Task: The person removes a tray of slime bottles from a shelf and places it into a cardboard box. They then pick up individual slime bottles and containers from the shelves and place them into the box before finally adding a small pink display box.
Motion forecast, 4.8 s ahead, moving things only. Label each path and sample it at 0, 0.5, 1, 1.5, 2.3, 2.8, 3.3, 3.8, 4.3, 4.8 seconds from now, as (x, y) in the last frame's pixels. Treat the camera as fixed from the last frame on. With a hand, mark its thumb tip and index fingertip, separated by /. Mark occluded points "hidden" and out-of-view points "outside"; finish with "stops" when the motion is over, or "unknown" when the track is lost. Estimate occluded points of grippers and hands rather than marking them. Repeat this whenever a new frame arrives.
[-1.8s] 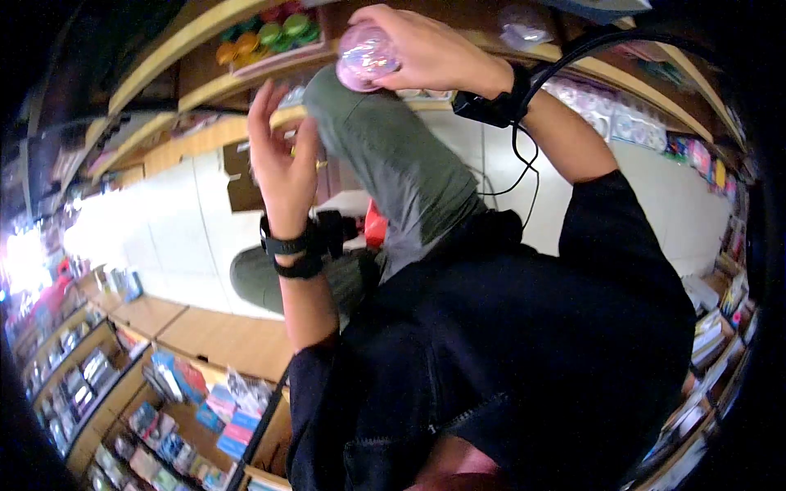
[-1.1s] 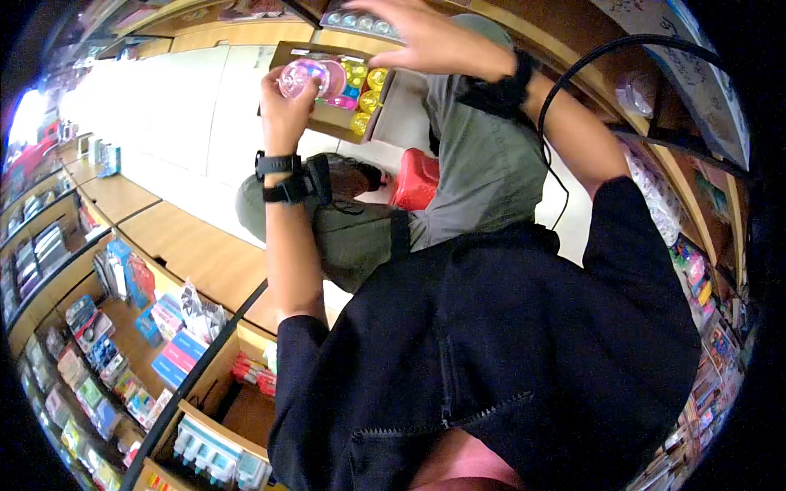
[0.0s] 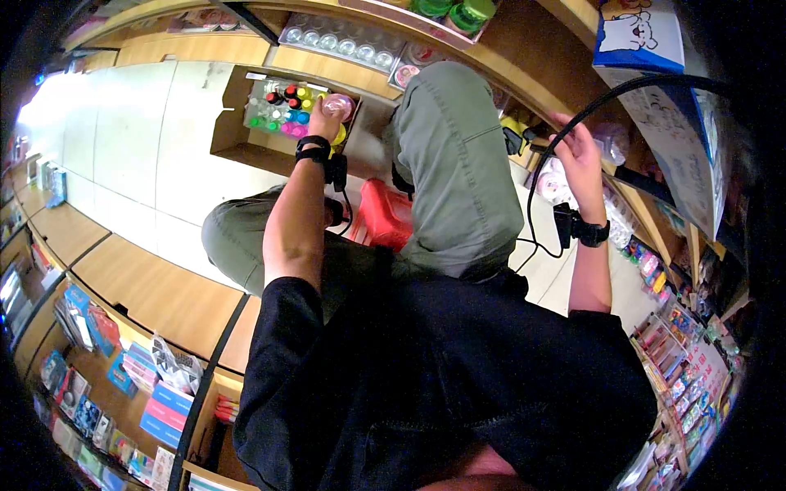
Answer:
pale blue round slime container: (610, 144) (610, 144) (610, 144) (609, 139) (609, 140) (482, 79) (267, 116) (296, 123) (298, 117) (304, 118)
left hand: (343, 107)/(321, 96) (317, 93)/(312, 97) (318, 99)/(311, 97) (328, 100)/(326, 99) (319, 103)/(321, 103) (333, 105)/(328, 99) (364, 106)/(340, 94) (357, 114)/(346, 110) (321, 112)/(314, 116) (222, 100)/(218, 78)
right hand: (553, 134)/(555, 113) (592, 154)/(600, 138) (599, 163)/(627, 146) (596, 146)/(625, 136) (593, 145)/(621, 134) (473, 112)/(515, 33) (284, 116)/(253, 101) (308, 116)/(283, 113) (266, 109)/(255, 92) (469, 108)/(466, 79)

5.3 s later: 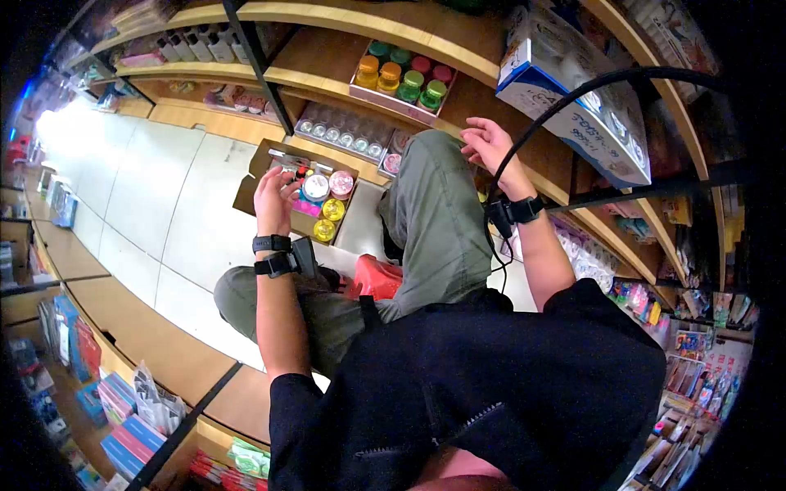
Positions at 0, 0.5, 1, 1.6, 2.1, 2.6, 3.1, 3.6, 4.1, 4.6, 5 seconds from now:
green slime bottle: (431, 96) (431, 96) (427, 100) (422, 100) (423, 101) (428, 98) (376, 167) (349, 182) (340, 173) (329, 175) (321, 175)
left hand: (277, 172)/(281, 164) (293, 175)/(294, 167) (285, 175)/(292, 169) (285, 172)/(290, 165) (283, 174)/(288, 167) (289, 174)/(293, 167) (337, 184)/(338, 161) (337, 188)/(347, 173) (324, 174)/(330, 160) (310, 168)/(331, 165) (301, 167)/(328, 170)
right hand: (466, 131)/(467, 119) (436, 96)/(439, 70) (412, 87)/(415, 63) (398, 92)/(406, 70) (404, 92)/(406, 64) (429, 97)/(425, 70) (382, 153)/(375, 119) (343, 162)/(339, 138) (358, 145)/(354, 124) (371, 134)/(371, 113) (405, 92)/(405, 71)

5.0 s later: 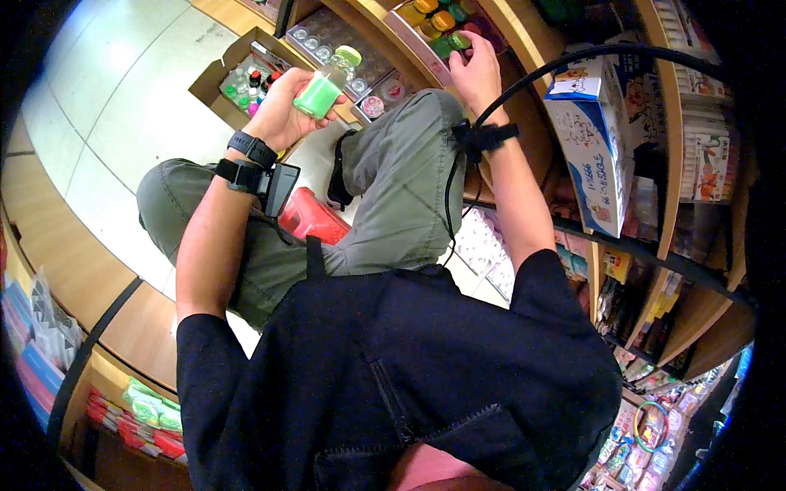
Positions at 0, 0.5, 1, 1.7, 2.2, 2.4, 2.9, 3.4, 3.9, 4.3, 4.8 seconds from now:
green slime bottle: (328, 82) (313, 69) (220, 46) hidden hidden hidden hidden hidden hidden (258, 133) (258, 133)
green slime bottle: (451, 44) (450, 43) (451, 45) (363, 82) (357, 81) (357, 75) (356, 72) (359, 71) (327, 67) (260, 71) (231, 97)
left hand: (314, 63)/(340, 80) (310, 52)/(326, 64) (222, 32)/(222, 24) (257, 116)/(243, 105) (263, 123)/(245, 122) (260, 118)/(254, 120) (264, 130)/(250, 133) (326, 75)/(330, 40) (337, 81)/(336, 30) (272, 70)/(262, 44) (249, 102)/(240, 93)
right hand: (458, 47)/(468, 30) (450, 38)/(465, 30) (453, 41)/(465, 32) (375, 77)/(378, 57) (363, 81)/(364, 64) (360, 76)/(364, 59) (357, 74)/(364, 59) (362, 74)/(363, 55) (346, 79)/(359, 39) (445, 38)/(457, 26) (439, 26)/(452, 21)

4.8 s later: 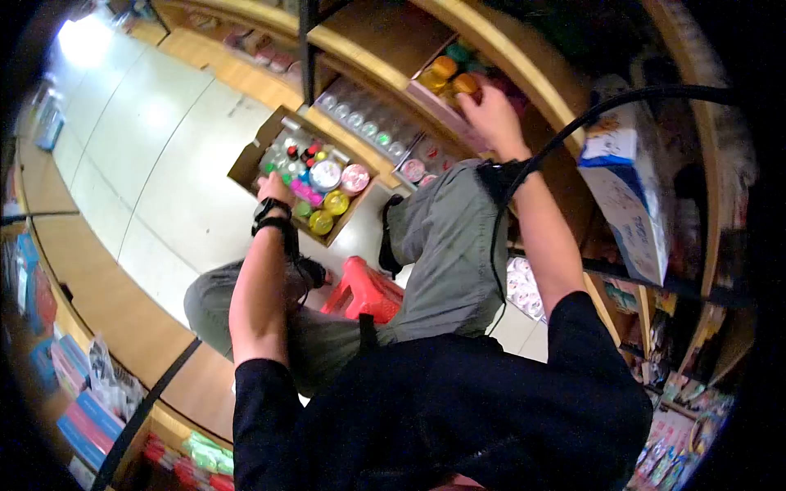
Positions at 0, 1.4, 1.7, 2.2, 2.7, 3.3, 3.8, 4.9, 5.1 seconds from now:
green slime bottle: (270, 182) hidden (287, 205) stops
orange slime bottle: (461, 88) (476, 95) (443, 155) (309, 184) (266, 184) hidden hidden (275, 194) (275, 194)
orange slime bottle: (437, 74) (437, 74) (437, 74) (437, 74) (437, 74) (437, 74) (437, 74) (344, 126) (283, 130)
left hand: (289, 185)/(279, 176) (300, 162)/(292, 162) (430, 189)/(433, 123) (321, 186)/(305, 160) (269, 179)/(257, 166) (278, 186)/(272, 182) (286, 175)/(277, 171) (336, 153)/(324, 107) (297, 134)/(281, 114)
right hand: (461, 91)/(473, 80) (470, 98)/(485, 81) (433, 163)/(441, 126) (439, 185)/(438, 159) (450, 174)/(445, 160) (429, 161)/(424, 150) (442, 130)/(439, 117) (335, 150)/(339, 116) (334, 132)/(337, 103)

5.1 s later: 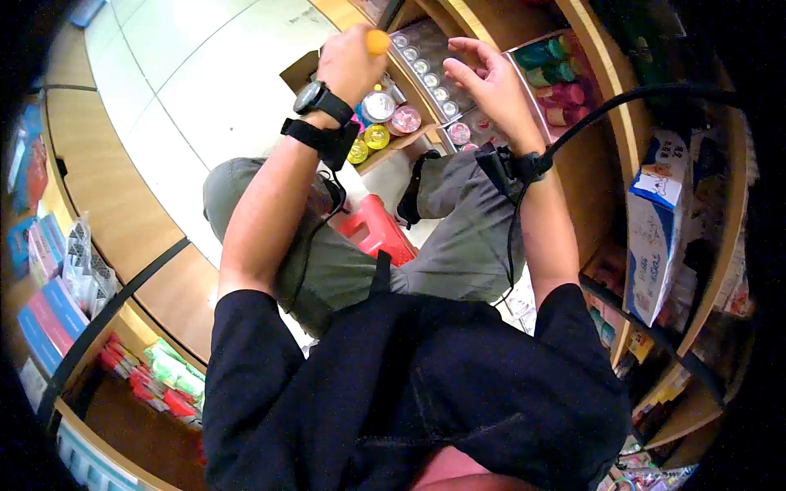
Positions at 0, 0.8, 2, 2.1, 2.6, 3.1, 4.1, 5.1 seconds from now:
orange slime bottle: (376, 43) hidden hidden hidden (310, 96) stops
pink slime bottle: (562, 96) (562, 96) (562, 96) (562, 96) (562, 96) (562, 95) (463, 107) (307, 80)
left hand: (395, 50)/(386, 26) (316, 78)/(310, 76) (320, 87)/(312, 89) (323, 78)/(316, 80) (250, 34)/(261, 27) (301, 23)/(312, 15) (457, 120)/(476, 84) (319, 73)/(302, 67)
right hand: (445, 63)/(451, 40) (443, 51)/(439, 45) (437, 60)/(433, 54) (435, 59)/(432, 53) (519, 92)/(519, 81) (568, 104)/(578, 93) (470, 110)/(483, 106) (443, 79)/(439, 74)

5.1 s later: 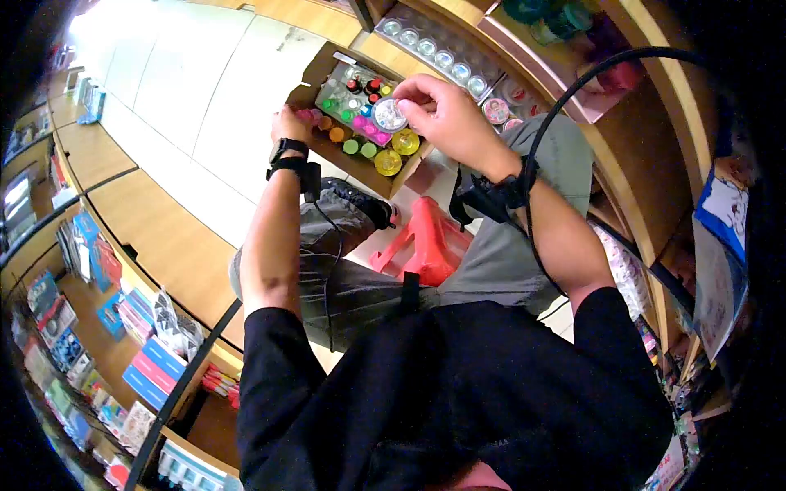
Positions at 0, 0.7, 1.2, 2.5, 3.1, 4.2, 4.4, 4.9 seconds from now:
pink slime bottle: (305, 119) hidden hidden (255, 198) (255, 198) hidden hidden hidden
pink slime bottle: (618, 76) (618, 76) (618, 76) (561, 118) (391, 165) (319, 127) (315, 123) (318, 130)
left hand: (311, 110)/(294, 109) (317, 114)/(310, 115) (328, 117)/(311, 117) (294, 152)/(281, 124) (379, 165)/(374, 129) (322, 127)/(306, 116) (316, 126)/(298, 116) (313, 95)/(282, 82)
right hand: (402, 102)/(399, 94) (404, 111)/(402, 103) (407, 106)/(407, 98) (552, 107)/(577, 89) (378, 161)/(387, 134) (414, 97)/(413, 91) stops

